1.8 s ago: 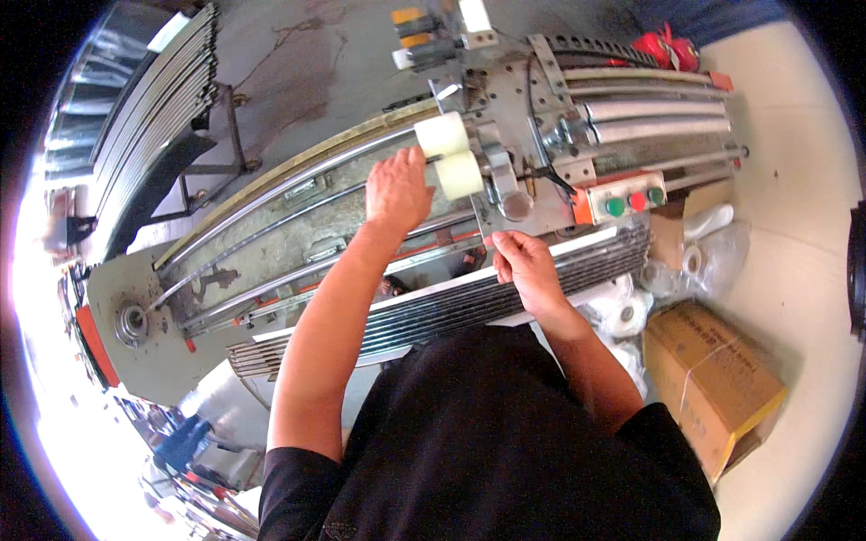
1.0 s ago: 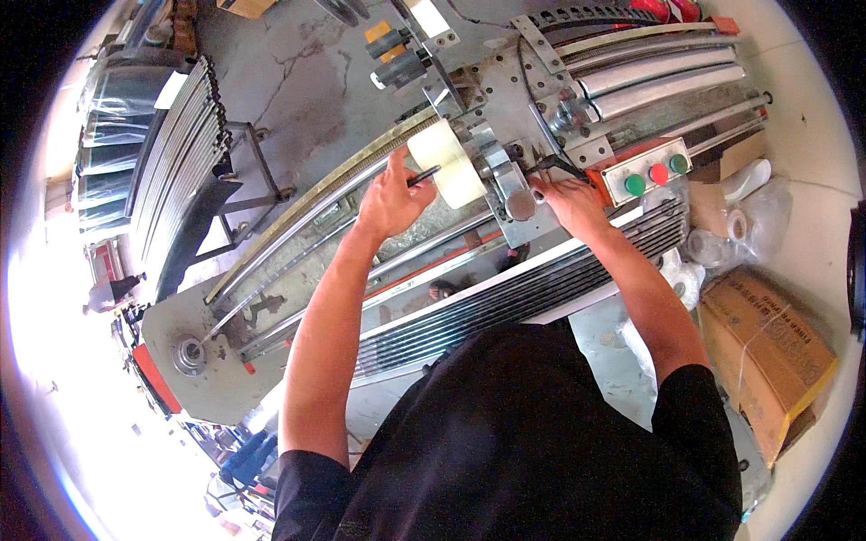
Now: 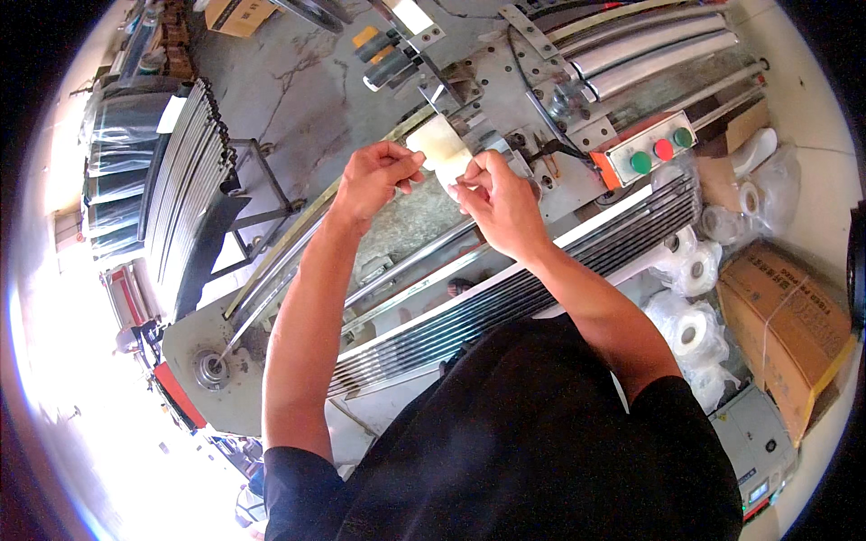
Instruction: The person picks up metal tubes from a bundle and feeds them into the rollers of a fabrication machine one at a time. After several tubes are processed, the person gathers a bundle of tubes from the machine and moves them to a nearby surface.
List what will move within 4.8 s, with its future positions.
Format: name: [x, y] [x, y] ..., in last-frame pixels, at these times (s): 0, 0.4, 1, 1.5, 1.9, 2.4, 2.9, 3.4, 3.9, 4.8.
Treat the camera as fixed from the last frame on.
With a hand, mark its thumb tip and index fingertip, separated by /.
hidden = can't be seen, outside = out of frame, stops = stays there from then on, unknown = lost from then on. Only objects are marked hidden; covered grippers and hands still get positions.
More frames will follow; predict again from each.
long thin metal tube: [291, 268] [290, 268] [304, 262] [310, 259] [309, 266] [325, 249] [340, 235] [343, 245] [399, 210] [439, 317]
small white tape roll: [456, 185] [437, 173] [416, 140] [419, 143] [424, 146] [458, 193] [543, 239] hidden hidden hidden
left hand: [423, 157]/[415, 163] [427, 161]/[431, 164] [421, 162]/[424, 164] [422, 160]/[409, 160] [427, 163]/[413, 164] [438, 162]/[439, 169] [438, 161]/[433, 162] [446, 178]/[437, 176] [382, 221]/[367, 194] [415, 325]/[422, 322]
right hand: [453, 193]/[472, 177] [439, 182]/[456, 171] [432, 120]/[433, 131] [437, 108]/[434, 131] [443, 113]/[437, 133] [443, 175]/[443, 182] [537, 249]/[532, 231] [552, 222]/[543, 205] [376, 226]/[371, 217] [710, 165]/[699, 158]

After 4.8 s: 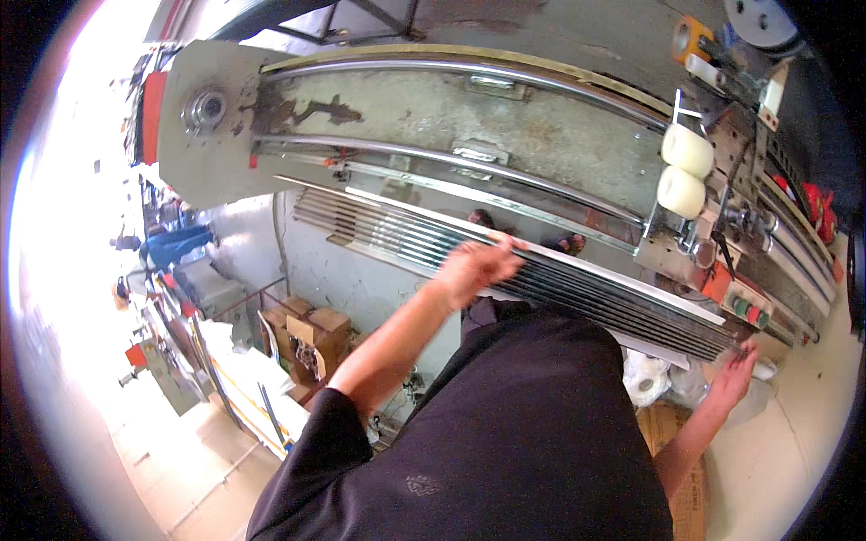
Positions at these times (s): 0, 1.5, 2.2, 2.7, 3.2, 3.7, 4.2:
small white tape roll: hidden hidden [603, 280] [406, 302] hidden hidden hidden
left hand: [503, 239]/[510, 241] [497, 274]/[498, 278] [453, 309]/[456, 307] [406, 369]/[410, 367] [442, 388]/[449, 386] [426, 374]/[433, 371] [385, 376]/[392, 373]
right hand: [754, 352]/[752, 339] [673, 239]/[692, 233] [610, 268]/[594, 274] [399, 300]/[395, 296] [337, 265]/[341, 267] [285, 357]/[289, 359] [331, 262]/[335, 258]

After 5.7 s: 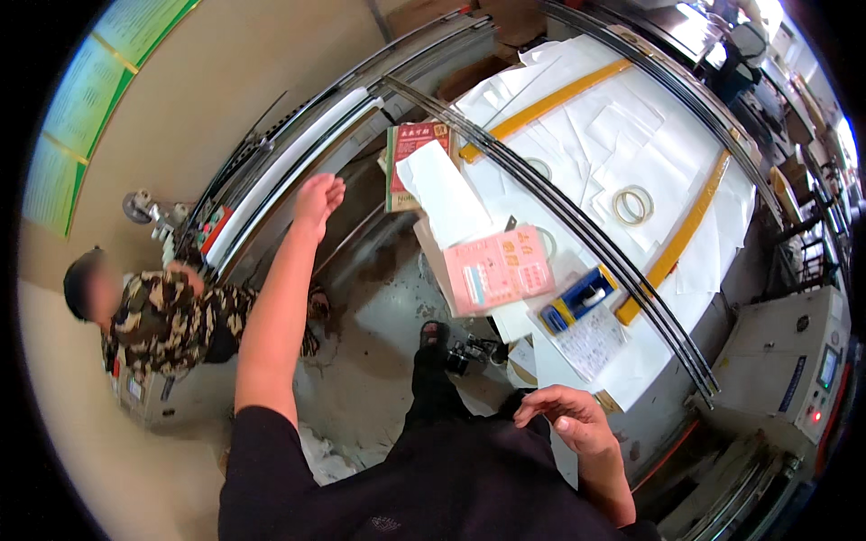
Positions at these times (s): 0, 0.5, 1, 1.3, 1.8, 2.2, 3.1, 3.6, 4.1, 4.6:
bundle of dark metal tubes: [568, 211] [544, 213] [576, 219] [639, 245] [621, 526] outside outside outside outside outside
left hand: [326, 177]/[329, 179] [398, 90]/[407, 96] [365, 70]/[376, 74] [330, 67]/[340, 67] [476, 191]/[480, 184] [694, 323]/[696, 325] [729, 487]/[723, 487] [711, 505]/[706, 506] [709, 513]/[705, 515] [702, 510]/[700, 507]
right hand: [555, 426]/[526, 399] [554, 251]/[545, 240] [565, 191]/[569, 192] [595, 192]/[605, 178] outside outside outside outside outside outside

